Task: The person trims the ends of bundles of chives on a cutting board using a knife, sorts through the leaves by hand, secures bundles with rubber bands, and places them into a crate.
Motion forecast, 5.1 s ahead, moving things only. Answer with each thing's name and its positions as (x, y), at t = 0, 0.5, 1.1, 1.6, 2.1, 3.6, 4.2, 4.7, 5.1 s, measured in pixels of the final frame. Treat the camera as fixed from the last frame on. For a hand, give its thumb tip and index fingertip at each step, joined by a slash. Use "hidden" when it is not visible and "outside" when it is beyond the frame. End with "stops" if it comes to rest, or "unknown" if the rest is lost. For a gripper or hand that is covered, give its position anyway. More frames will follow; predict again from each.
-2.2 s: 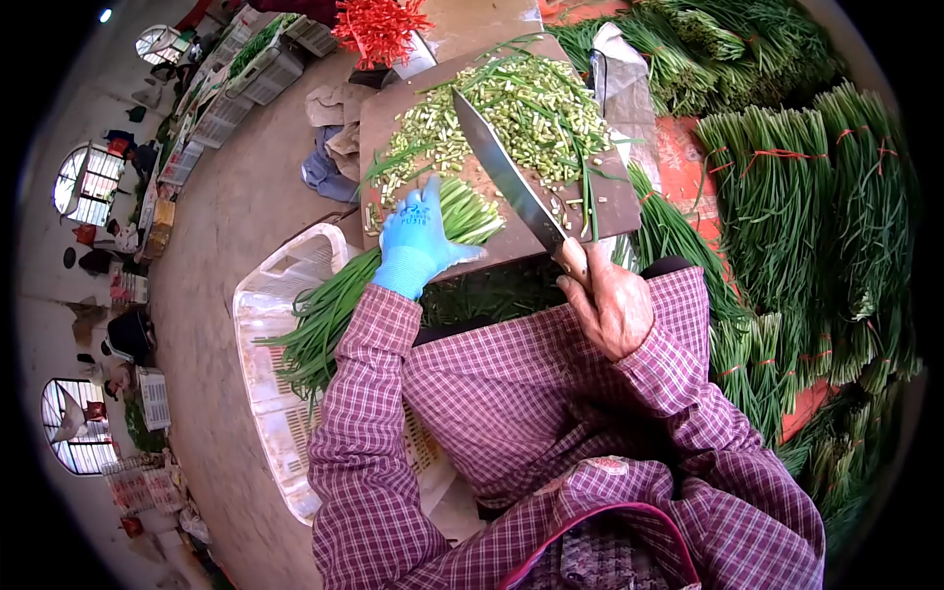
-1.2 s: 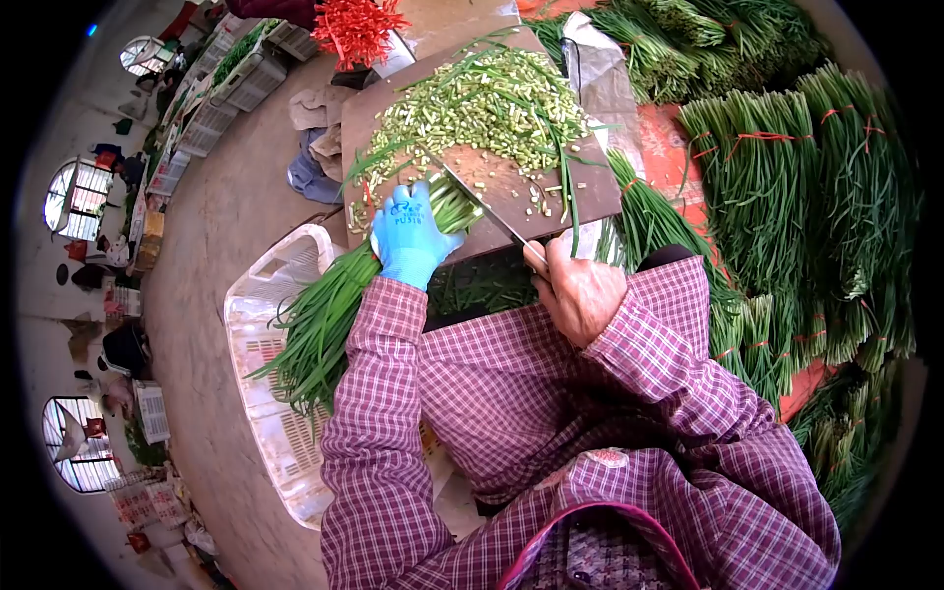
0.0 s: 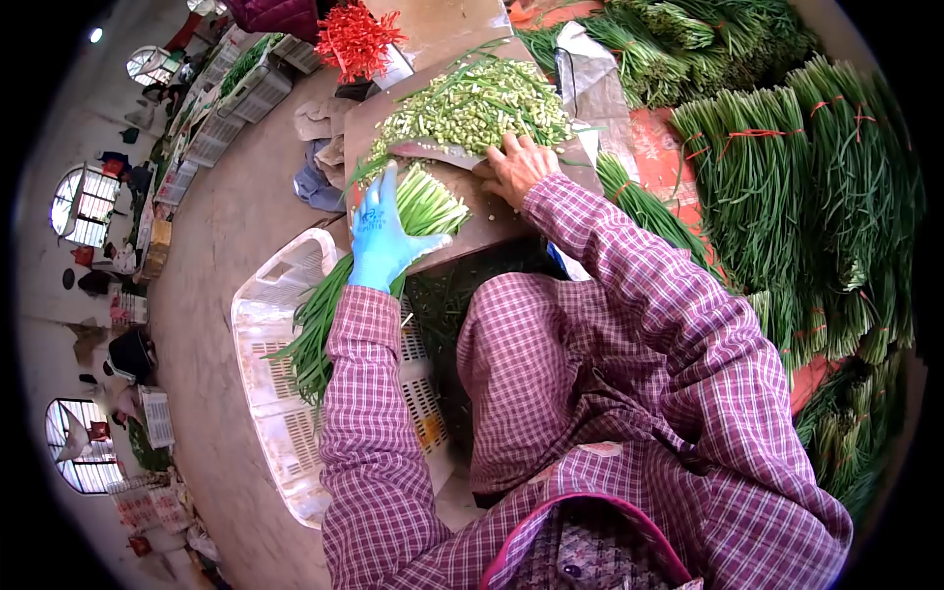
chive bundle with red tie: (354, 263) (363, 279) (368, 276) (362, 296) (363, 279) (283, 381) (299, 374) (293, 369) (277, 377)
left hand: (436, 243)/(389, 172) (386, 296)/(421, 286) (345, 284)/(386, 269) (332, 323)/(355, 278) (340, 282)/(374, 249) (284, 377)/(278, 349) (281, 391)/(290, 347) (264, 401)/(278, 339) (256, 398)/(258, 353)
right hand: (487, 178)/(492, 155) (450, 223)/(450, 202) (448, 215)/(432, 167) (387, 328)/(371, 323) (421, 280)/(395, 259) (464, 409)/(460, 380) (408, 418)/(391, 409) (412, 393)/(416, 389) (435, 371)/(428, 357)

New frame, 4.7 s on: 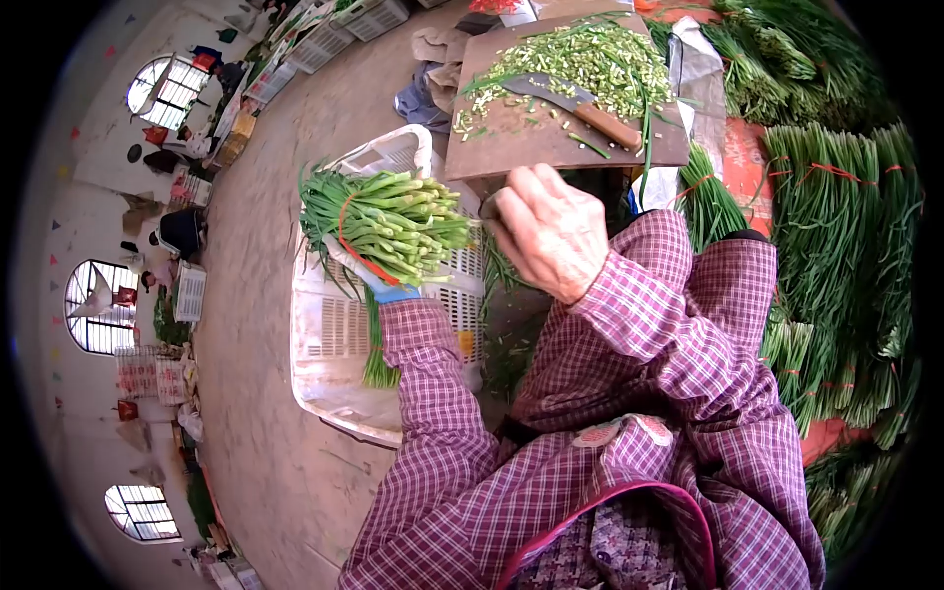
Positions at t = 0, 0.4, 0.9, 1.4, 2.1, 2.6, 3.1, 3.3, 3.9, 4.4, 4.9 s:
chive bundle with red tie: (366, 218) (344, 230) (350, 223) (331, 231) (331, 235) (324, 223) (393, 198) (415, 192) (430, 208) (438, 214) (438, 212)
single long chive stalk: hidden hidden hidden (507, 200) (557, 144) stops
left hand: (326, 239)/(362, 188) (315, 244)/(333, 204) (337, 230)/(350, 201) (297, 257)/(320, 214) (296, 248)/(323, 200) (304, 241)/(327, 198) (418, 255)/(411, 230) (427, 264)/(415, 243) (437, 267)/(426, 247) (458, 269)/(440, 249) (460, 274)/(442, 252)
right hand: (493, 224)/(502, 212) (512, 232)/(512, 212) (439, 244)/(439, 230) (623, 200)/(639, 192) (418, 247)/(404, 229) (471, 269)/(439, 236) (421, 243)/(456, 159) (437, 205)/(462, 163) (498, 206)/(522, 176) (405, 152)/(397, 138) (406, 169)/(402, 120)

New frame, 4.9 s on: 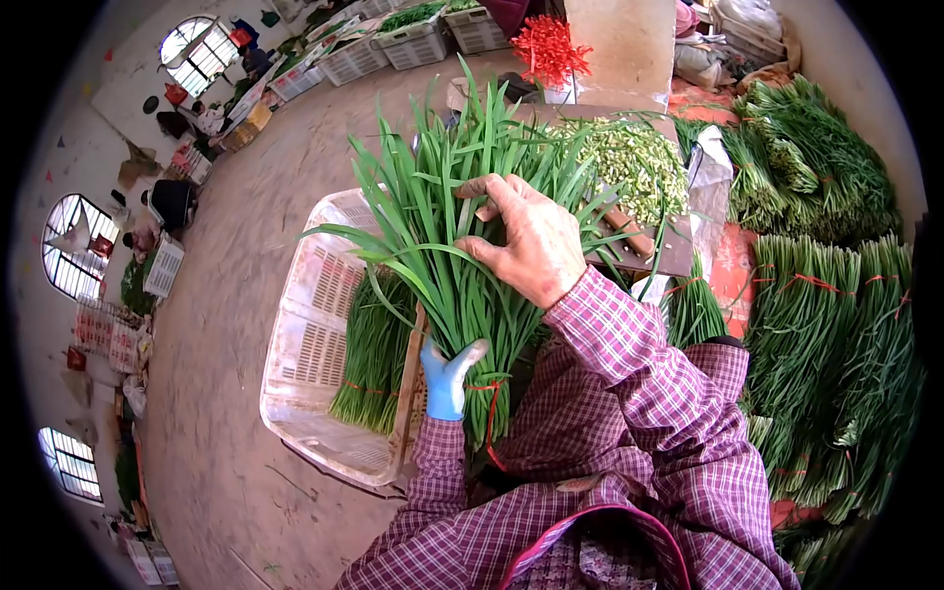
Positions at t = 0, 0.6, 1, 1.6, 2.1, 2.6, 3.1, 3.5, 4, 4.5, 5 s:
chive bundle with red tie: (465, 280) (467, 285) (464, 286) (446, 287) (526, 243) (489, 273) (451, 276) (451, 280) (444, 284) (441, 284) (436, 279)
left hand: (475, 343)/(460, 318) (473, 344)/(453, 320) (469, 347)/(455, 323) (420, 354)/(419, 337) (501, 326)/(468, 263) (451, 286)/(471, 278) (424, 297)/(438, 281) (426, 300)/(440, 282) (410, 315)/(433, 297) (407, 330)/(433, 307) (418, 331)/(426, 313)
right hand: (466, 245)/(474, 196) (459, 251)/(477, 228) (462, 235)/(476, 226) (579, 255)/(600, 219) (506, 325)/(520, 275) (513, 352)/(494, 316) (529, 283)/(536, 267) (517, 276)/(519, 264) (552, 226)/(564, 227) (518, 254)/(520, 234) (593, 192)/(600, 201)

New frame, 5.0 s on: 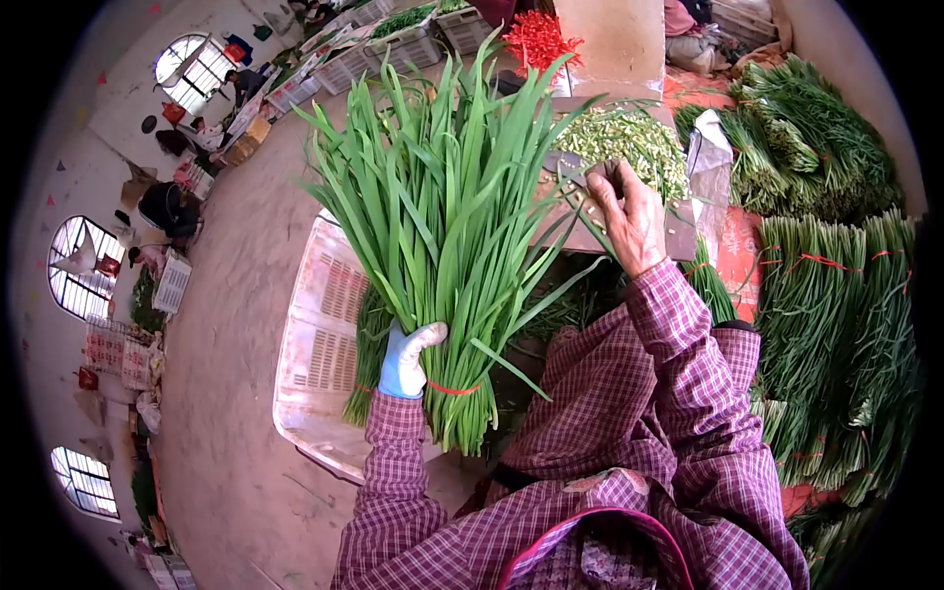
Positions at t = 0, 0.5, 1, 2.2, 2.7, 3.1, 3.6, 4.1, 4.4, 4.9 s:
chive bundle with red tie: (440, 277) (455, 290) (461, 321) (477, 350) (479, 350) (478, 349) (477, 353) stops
left hand: (424, 330)/(431, 312) (457, 354)/(448, 332) (434, 377)/(433, 359) (455, 408)/(455, 395) (452, 402)/(453, 387) (452, 398)/(455, 387) (456, 398)/(455, 383) (459, 398)/(460, 385) (444, 389)/(459, 376) (448, 378)/(451, 364)
right hand: (588, 180)/(596, 189) (541, 133)/(548, 105) (539, 296)/(550, 279) (545, 287)/(558, 264) (539, 293)/(549, 271) (532, 294)/(540, 279) (615, 215)/(608, 224) (499, 362)/(503, 353) (533, 372)/(536, 360) (527, 349)/(527, 332)

